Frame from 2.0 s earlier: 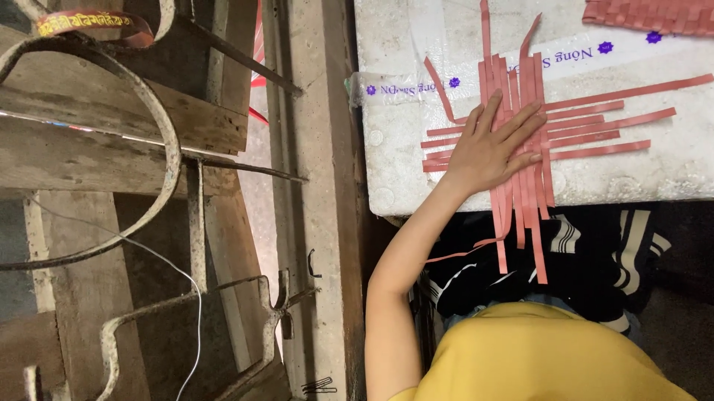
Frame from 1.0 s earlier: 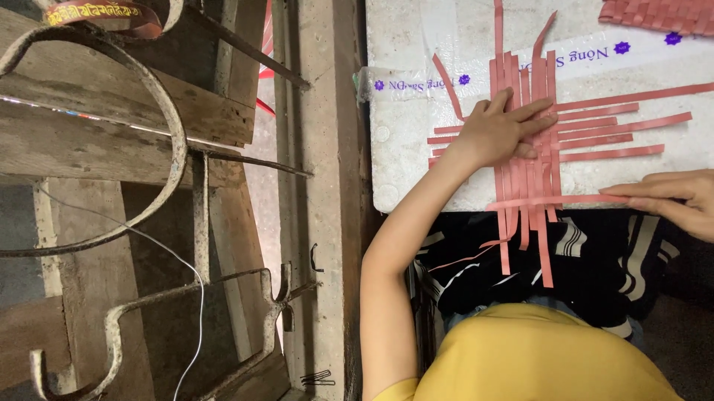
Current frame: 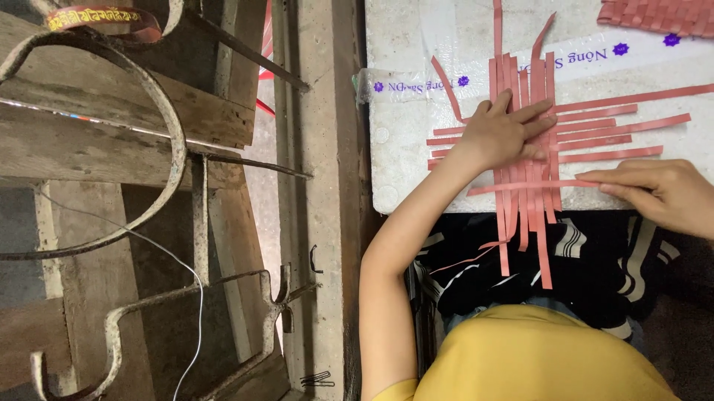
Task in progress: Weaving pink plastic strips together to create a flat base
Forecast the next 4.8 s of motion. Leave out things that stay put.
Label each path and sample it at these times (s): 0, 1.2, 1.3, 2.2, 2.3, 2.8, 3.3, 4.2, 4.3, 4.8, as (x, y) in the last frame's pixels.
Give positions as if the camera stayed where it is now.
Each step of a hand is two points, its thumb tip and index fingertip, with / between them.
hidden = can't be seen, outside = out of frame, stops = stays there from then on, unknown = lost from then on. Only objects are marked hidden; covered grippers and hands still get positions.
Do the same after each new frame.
single pink plastic strip: (585, 184) (580, 220) (579, 218) (573, 217) (571, 210) (573, 214) (569, 182) (566, 177) stops
left hand: (547, 156)/(550, 114) (534, 178)/(551, 113) (534, 178)/(551, 113) (532, 179)/(550, 114) (532, 179)/(550, 115) (534, 178)/(552, 114) (536, 176)/(551, 114) (525, 179)/(550, 116) stops
right hand: (610, 191)/(586, 177) (594, 226)/(574, 221) (595, 224)/(577, 217) (584, 225)/(572, 219) (583, 221)/(578, 212) (580, 224)/(579, 219) (583, 183)/(580, 177) (584, 180)/(578, 168) (577, 193)/(575, 173) (545, 218)/(550, 200)

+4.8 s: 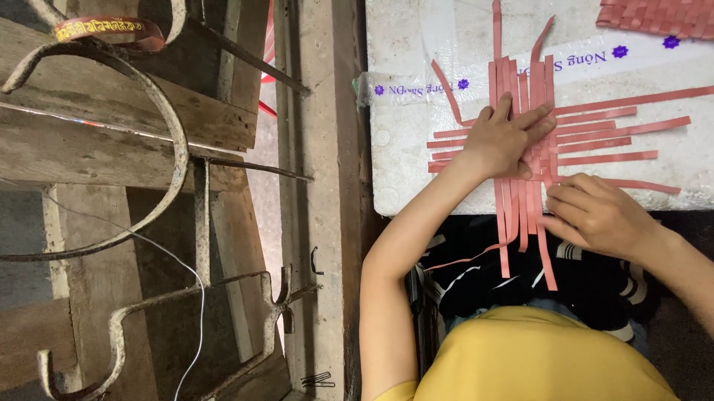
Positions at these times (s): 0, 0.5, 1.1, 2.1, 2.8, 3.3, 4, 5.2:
left hand: (524, 176)/(550, 118) (514, 155)/(552, 119) (519, 156)/(551, 118) (529, 187)/(529, 124) (527, 248)/(527, 185) (520, 180)/(516, 179) (501, 194)/(508, 173) (505, 184)/(506, 186)
right hand: (545, 220)/(549, 203) (525, 193)/(518, 174) (530, 188)/(518, 174) (540, 183)/(537, 167) (541, 177)/(538, 164) (547, 182)/(538, 167) (536, 191)/(532, 160) (536, 180)/(526, 168)

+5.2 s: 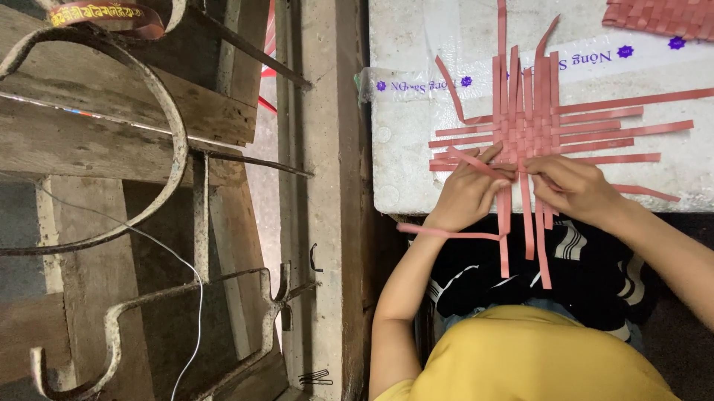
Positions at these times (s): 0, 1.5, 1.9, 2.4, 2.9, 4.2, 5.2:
left hand: (509, 182)/(509, 184) (492, 208)/(499, 185) (494, 224)/(500, 186) (483, 180)/(488, 177) (493, 213)/(482, 203) (493, 181)/(497, 164) (493, 174)/(492, 173)
right hand: (539, 178)/(530, 167) (538, 193)/(507, 183) (535, 198)/(512, 188) (540, 198)/(511, 192) (534, 190)/(511, 182) (557, 189)/(553, 160) (560, 173)/(565, 169)

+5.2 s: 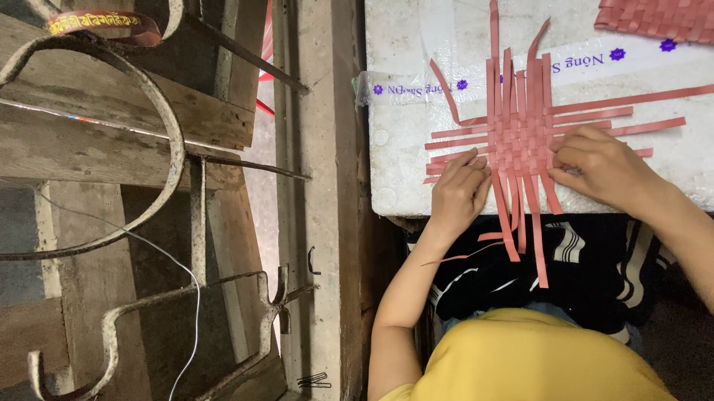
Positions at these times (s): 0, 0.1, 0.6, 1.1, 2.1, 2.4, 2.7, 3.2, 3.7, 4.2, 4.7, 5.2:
left hand: (489, 174)/(487, 173) (488, 174)/(486, 173) (488, 176)/(483, 171) (489, 172)/(491, 149) (489, 165)/(482, 155) (489, 167)/(479, 154) (485, 164)/(482, 151) (485, 163)/(480, 146) (486, 176)/(482, 153) (485, 172)/(478, 165) stops
right hand: (556, 172)/(561, 168) (554, 172)/(560, 166) (555, 169)/(550, 157) (555, 169)/(547, 146) (547, 162)/(550, 145) (546, 155)/(549, 146) (541, 164)/(540, 146) (541, 157)/(540, 146) (558, 165)/(558, 149) (556, 163)/(561, 155) (552, 166)/(564, 158) (549, 166)/(558, 155)

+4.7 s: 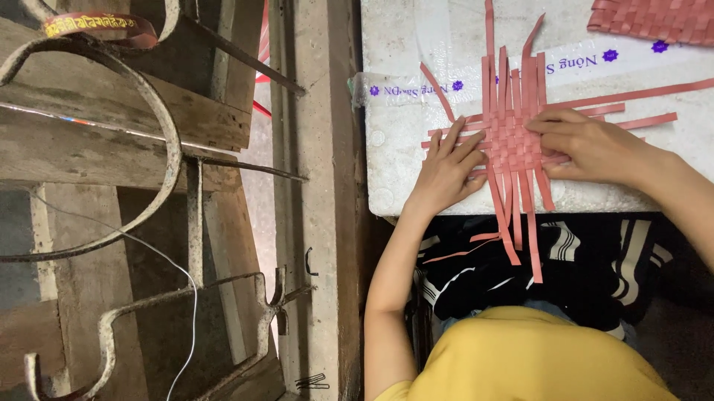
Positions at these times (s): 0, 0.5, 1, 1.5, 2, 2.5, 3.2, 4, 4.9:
left hand: (483, 176)/(480, 161) (485, 169)/(480, 165) (484, 172)/(489, 151) (483, 171)/(476, 159) (483, 173)/(479, 143) stops
right hand: (548, 167)/(560, 159) (545, 167)/(555, 156) (547, 166)/(554, 159) (545, 172)/(545, 157) (550, 175)/(543, 139) (542, 178)/(543, 138) (545, 172)/(564, 130) (538, 182)/(564, 126) (544, 177)/(561, 132)

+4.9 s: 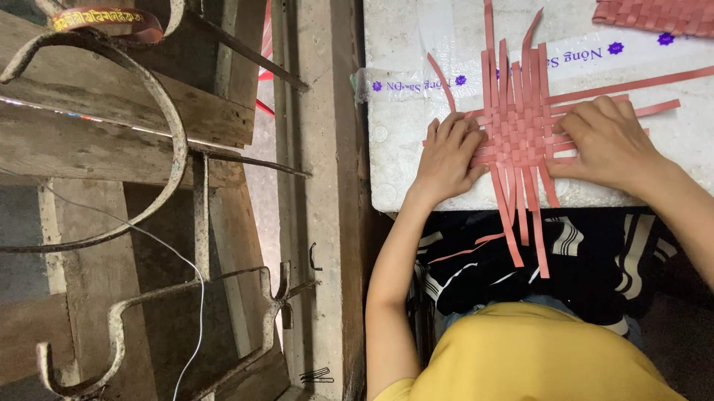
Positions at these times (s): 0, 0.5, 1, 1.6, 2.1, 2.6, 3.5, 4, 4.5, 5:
left hand: (485, 168)/(482, 136) (486, 167)/(483, 137) (486, 165)/(483, 142) (486, 167)/(478, 138) (484, 168)/(478, 141) (484, 168)/(476, 127) (482, 170)/(477, 136) (480, 168)/(476, 114) (481, 172)/(480, 118) (480, 169)/(490, 110)
right hand: (545, 172)/(562, 128) (546, 170)/(566, 117) (546, 175)/(561, 121) (546, 176)/(561, 128) (547, 171)/(558, 132) (547, 168)/(559, 113) (549, 168)/(552, 119) (547, 165)/(557, 105) (546, 166)/(556, 111) (546, 168)/(539, 110)

